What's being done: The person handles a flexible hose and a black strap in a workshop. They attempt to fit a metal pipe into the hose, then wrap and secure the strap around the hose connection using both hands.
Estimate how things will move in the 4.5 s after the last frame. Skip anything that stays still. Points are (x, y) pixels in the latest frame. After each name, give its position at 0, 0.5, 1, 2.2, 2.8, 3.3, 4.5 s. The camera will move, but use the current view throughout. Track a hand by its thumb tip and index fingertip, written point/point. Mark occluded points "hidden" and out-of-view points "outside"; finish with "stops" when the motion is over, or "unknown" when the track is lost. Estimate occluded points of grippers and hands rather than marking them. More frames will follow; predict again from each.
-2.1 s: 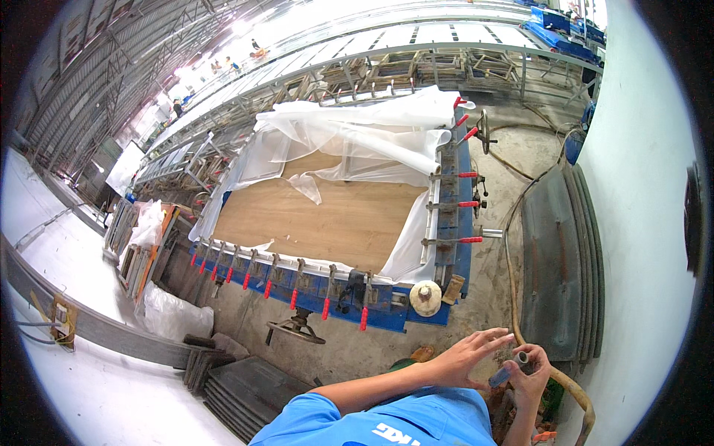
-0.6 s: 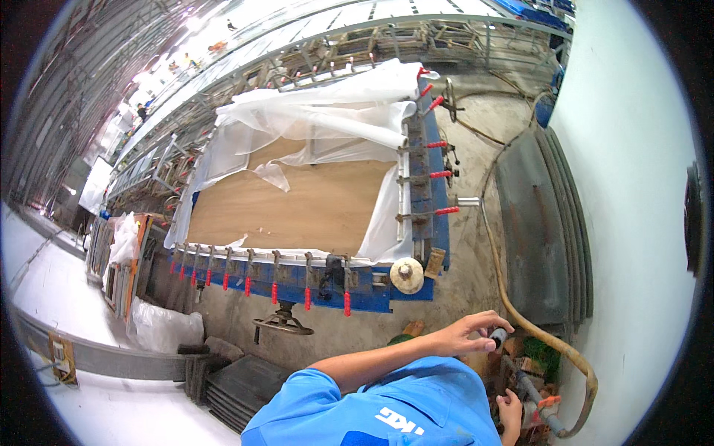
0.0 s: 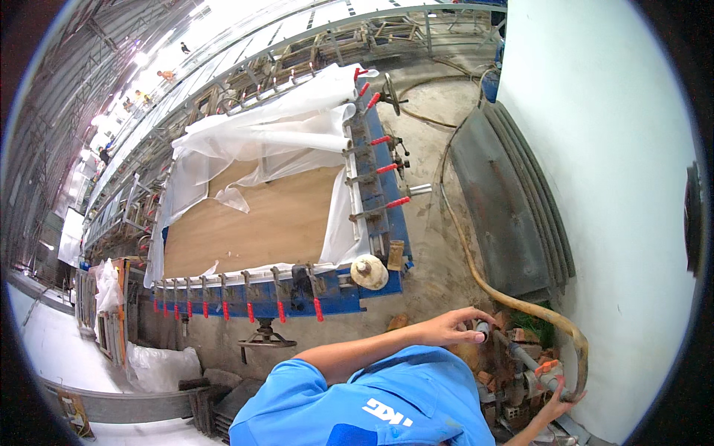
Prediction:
black rubber strap: (301, 288) (301, 288) (301, 288) (301, 288) (301, 288) (304, 282) (244, 246)
short gray metal pipe: (482, 330) (500, 348) (467, 334) hidden hidden (337, 279) (337, 279)
yellowish flexible hose: (535, 311) (591, 323) (550, 312) (450, 345) stops
left hand: (481, 339)/(493, 320) (487, 360)/(497, 337) (464, 340)/(465, 324) (356, 293)/(355, 270) (363, 284)/(364, 266) (299, 274)/(293, 275) (247, 252)/(247, 248)
right hand: (565, 386)/(582, 391) (567, 393)/(578, 394) (574, 393)/(579, 395) (555, 366)/(571, 363) (508, 286)/(516, 270) (502, 321)/(512, 309) (375, 296)/(375, 268)

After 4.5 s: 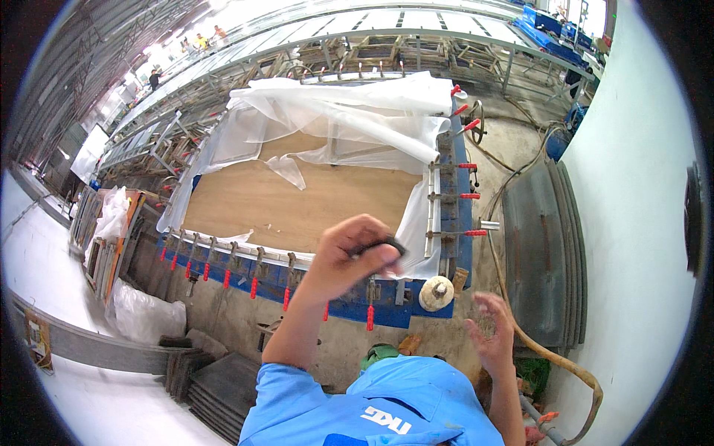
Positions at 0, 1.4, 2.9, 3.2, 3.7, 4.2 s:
black rubber strap: (385, 245) (453, 270) (423, 227) (424, 232) (418, 236) (446, 249)
left hand: (391, 255)/(388, 249) (400, 228)/(397, 217) (325, 150)/(324, 155) (332, 152)/(326, 156) (321, 147)/(317, 152) (302, 122)/(308, 119)
right hand: (470, 324)/(482, 298) (525, 353)/(523, 343) (520, 326)/(522, 321) (516, 335)/(518, 328) (514, 336)/(515, 322) (518, 333)/(520, 309)

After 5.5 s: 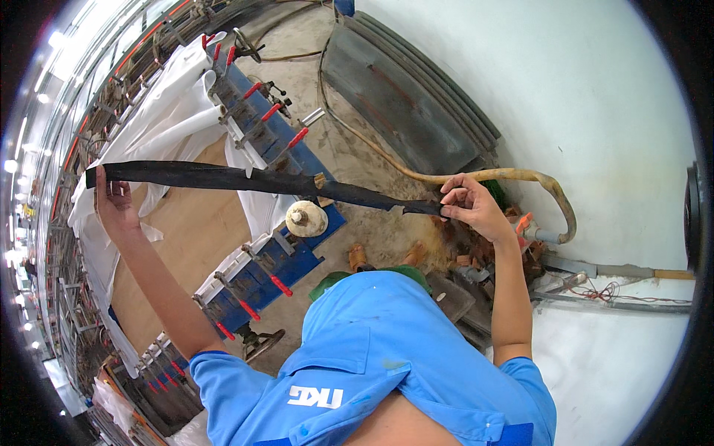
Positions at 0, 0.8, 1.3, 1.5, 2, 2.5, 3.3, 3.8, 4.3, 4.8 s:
black rubber strap: (268, 182) (411, 216) (488, 271) (520, 271) (539, 242) (547, 217) (553, 256) (549, 262) (543, 275) (530, 283)
yellowish flexible hose: (502, 174) (502, 174) (502, 174) (502, 174) (502, 174) (502, 174) (502, 174) (495, 204) (510, 187) (534, 180)
left hand: (100, 173)/(101, 169) (398, 181)/(398, 179) (483, 279)/(486, 272) (499, 263)/(497, 256) (532, 202)/(532, 198) (553, 205)/(555, 203) (553, 250)/(560, 244) (538, 246)/(550, 237) (539, 240)/(551, 233) (547, 238)/(553, 237)
right hand: (444, 212)/(446, 193) (450, 241)/(457, 224) (503, 281)/(506, 279) (540, 280)/(541, 278) (538, 250)/(539, 248) (538, 247)/(539, 245) (541, 248)/(546, 243) (546, 252)/(549, 257) (542, 324)/(537, 330) (501, 349)/(496, 355)

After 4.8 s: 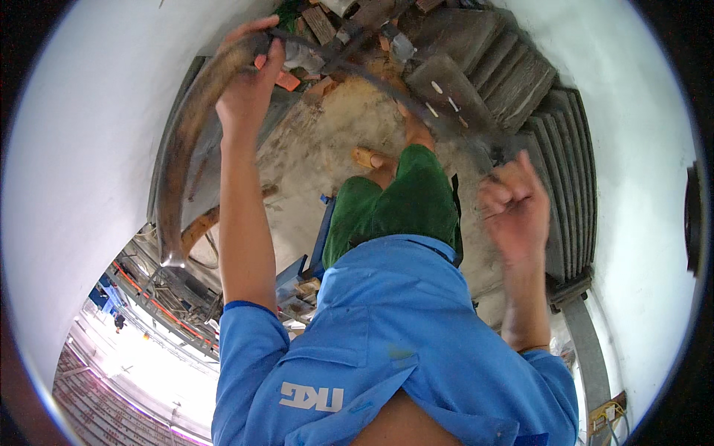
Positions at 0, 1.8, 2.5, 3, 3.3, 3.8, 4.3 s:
black rubber strap: (385, 87) (250, 80) (276, 80) (256, 81) (287, 117) (238, 59) (196, 47)
yellowish flexible hose: (181, 151) (269, 189) stops
left hand: (278, 40)/(271, 24) (270, 100)/(265, 92) (284, 106)/(288, 110) (247, 108)/(252, 100) (241, 82)/(240, 71) (243, 68)/(236, 46) (246, 60)/(244, 47)
right hand: (525, 153)/(528, 185) (267, 203)/(283, 210) (282, 12)/(249, 6) outside/(249, 30) (227, 36)/(246, 49) (196, 66)/(211, 87) (173, 55)/(180, 64)

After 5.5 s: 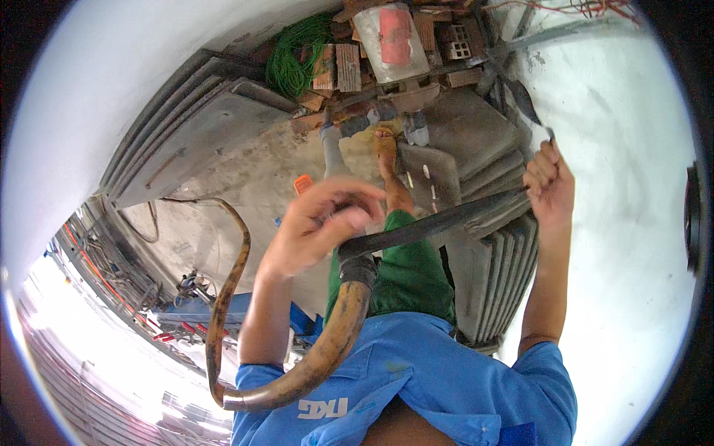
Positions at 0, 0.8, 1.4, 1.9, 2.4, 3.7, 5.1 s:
black rubber strap: (446, 220) (341, 248) (370, 307) (328, 330) (274, 277) (303, 203) (352, 273)
yellowish flexible hose: (318, 362) (318, 362) (318, 362) (318, 362) (318, 362) (287, 362) (266, 334)
left hand: (357, 212)/(367, 201) (343, 272)/(361, 274) (363, 298)/(383, 288) (306, 311)/(330, 310) (249, 280)/(261, 287) (332, 279)/(312, 254) (353, 298)/(366, 265)
right hand: (556, 143)/(554, 160) (390, 265)/(392, 277) (400, 308)/(400, 324) (367, 324)/(369, 337) (408, 278)/(393, 258) (288, 258)/(305, 250) (375, 320)/(376, 318)

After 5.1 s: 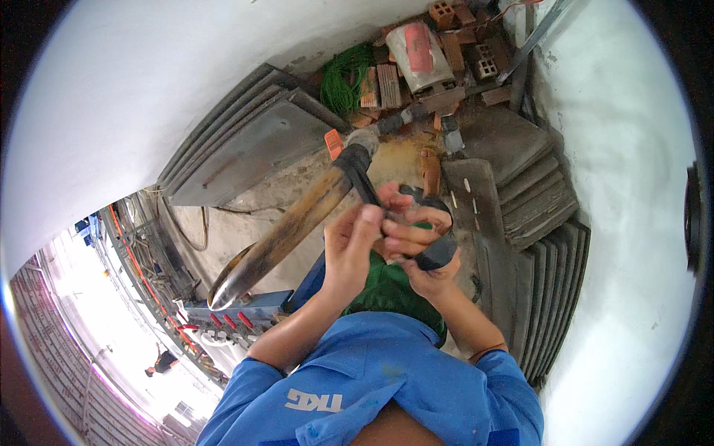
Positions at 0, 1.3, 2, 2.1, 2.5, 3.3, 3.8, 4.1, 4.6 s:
black rubber strap: (366, 190) (315, 69) (408, 169) (398, 182) (355, 199) (364, 174) (355, 155) (348, 156) hidden
yellowish flexible hose: (273, 243) (264, 230) (286, 237) (286, 242) (270, 269) (270, 269) (270, 269) (270, 269) (290, 286)
left hand: (364, 212)/(382, 193) (343, 138)/(353, 142) (352, 127)/(356, 122) (349, 128)/(355, 125) (345, 204)/(358, 195) (351, 217)/(349, 187) (323, 203)/(325, 178) (303, 192)/(302, 171) (313, 141)/(306, 120)
right hand: (389, 255)/(387, 240) (269, 0)/(273, 18) (512, 199)/(493, 194) (475, 243)/(463, 227) (354, 256)/(347, 245) (434, 217)/(433, 206) (401, 178)/(353, 139) (396, 177)/(342, 154) (356, 168)/(342, 182)

